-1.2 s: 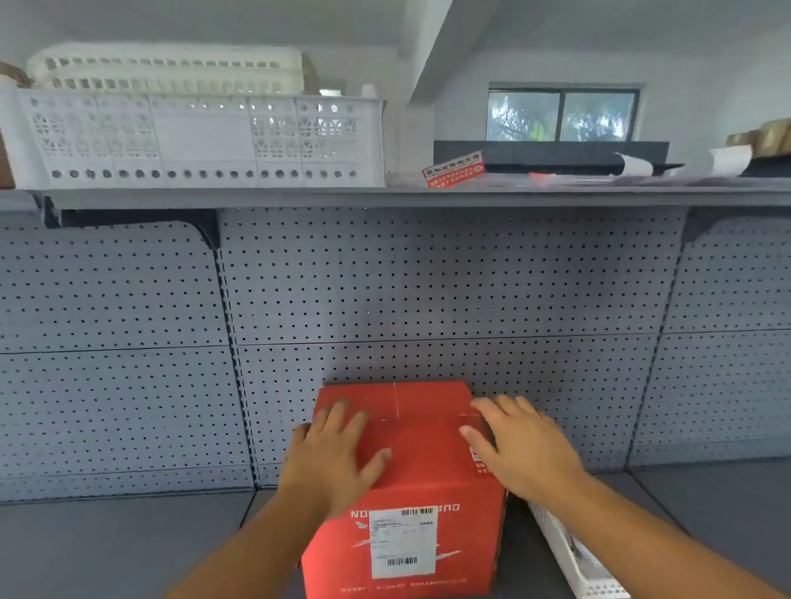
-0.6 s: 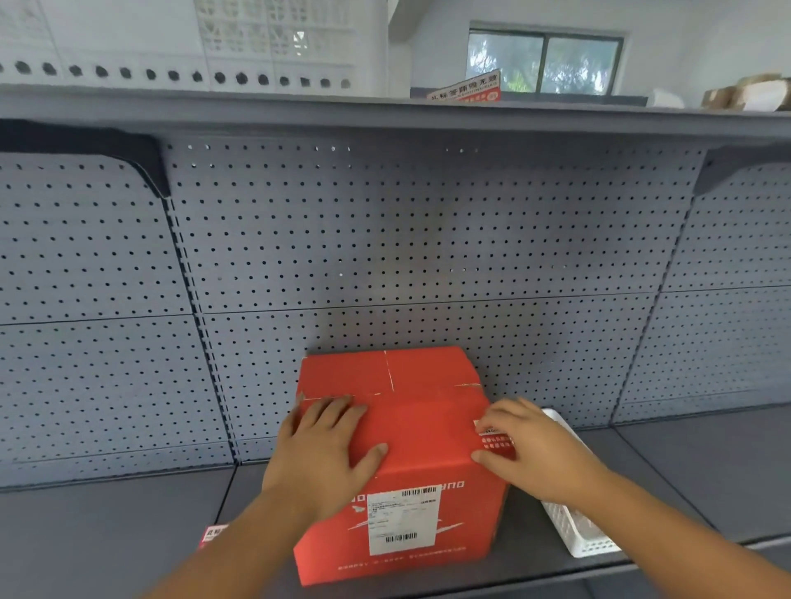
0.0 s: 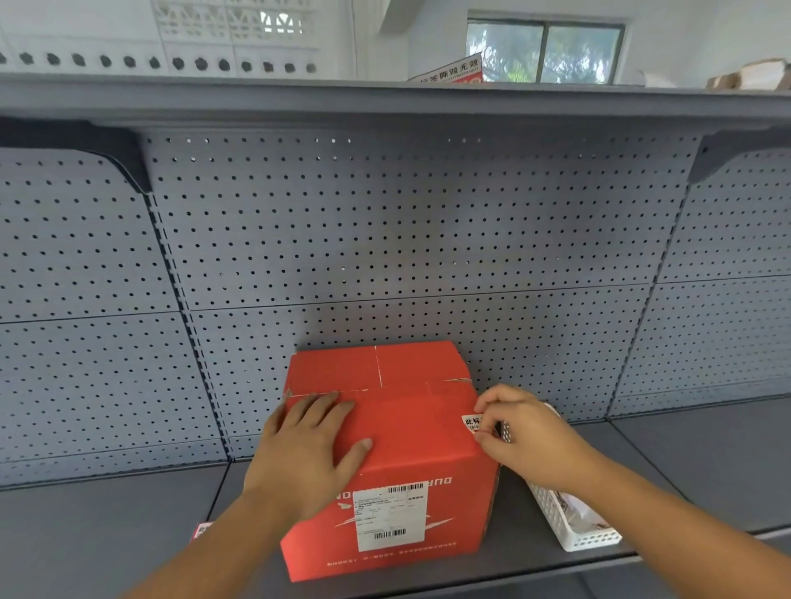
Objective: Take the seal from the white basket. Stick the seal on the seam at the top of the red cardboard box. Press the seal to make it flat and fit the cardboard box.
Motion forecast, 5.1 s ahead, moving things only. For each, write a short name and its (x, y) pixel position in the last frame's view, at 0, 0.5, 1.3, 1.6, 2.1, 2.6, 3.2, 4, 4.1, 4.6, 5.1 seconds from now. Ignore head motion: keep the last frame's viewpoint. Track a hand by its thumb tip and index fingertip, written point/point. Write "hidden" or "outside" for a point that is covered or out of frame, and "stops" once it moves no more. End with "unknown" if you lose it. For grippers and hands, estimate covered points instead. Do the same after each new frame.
red and white seal sticker: (484, 427) (499, 421) (556, 432) (516, 396) (391, 352) (385, 351) (382, 376) (381, 383) stops
left hand: (367, 436)/(352, 399) (367, 438)/(352, 400) (368, 437)/(351, 400) (366, 433)/(360, 403) (380, 358)/(388, 375) (359, 343)/(366, 366) (358, 367)/(350, 389) (357, 378)/(348, 381) (352, 381)/(349, 380) (376, 383)/(384, 367) (370, 401)/(361, 366)
right hand: (478, 437)/(488, 446) (518, 423)/(522, 439) (571, 437)/(580, 459) (525, 389)/(517, 400) (387, 376)/(385, 380) (408, 338)/(410, 359) (401, 365)/(413, 384) (402, 372)/(410, 374) (407, 372)/(410, 371) (390, 385)/(381, 375) (400, 390)/(401, 364)

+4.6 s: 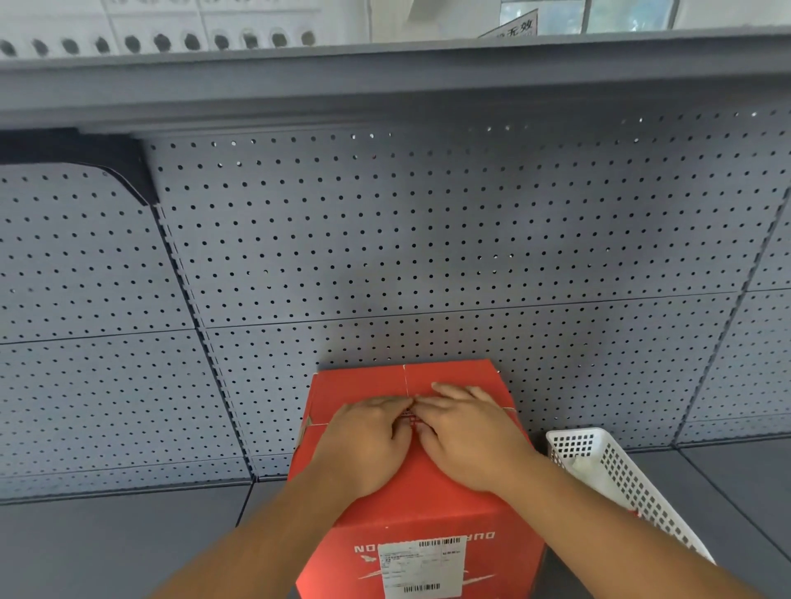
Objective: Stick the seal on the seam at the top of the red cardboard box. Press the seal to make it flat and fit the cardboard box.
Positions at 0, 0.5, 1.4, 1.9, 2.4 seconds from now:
left hand: (405, 416)/(414, 394) (398, 438)/(388, 393) (386, 448)/(382, 436) (426, 468)/(419, 412) (404, 464)/(387, 423)
right hand: (421, 420)/(411, 403) (433, 425)/(433, 391) (449, 440)/(443, 419) (439, 455)/(426, 414) (448, 453)/(444, 428)

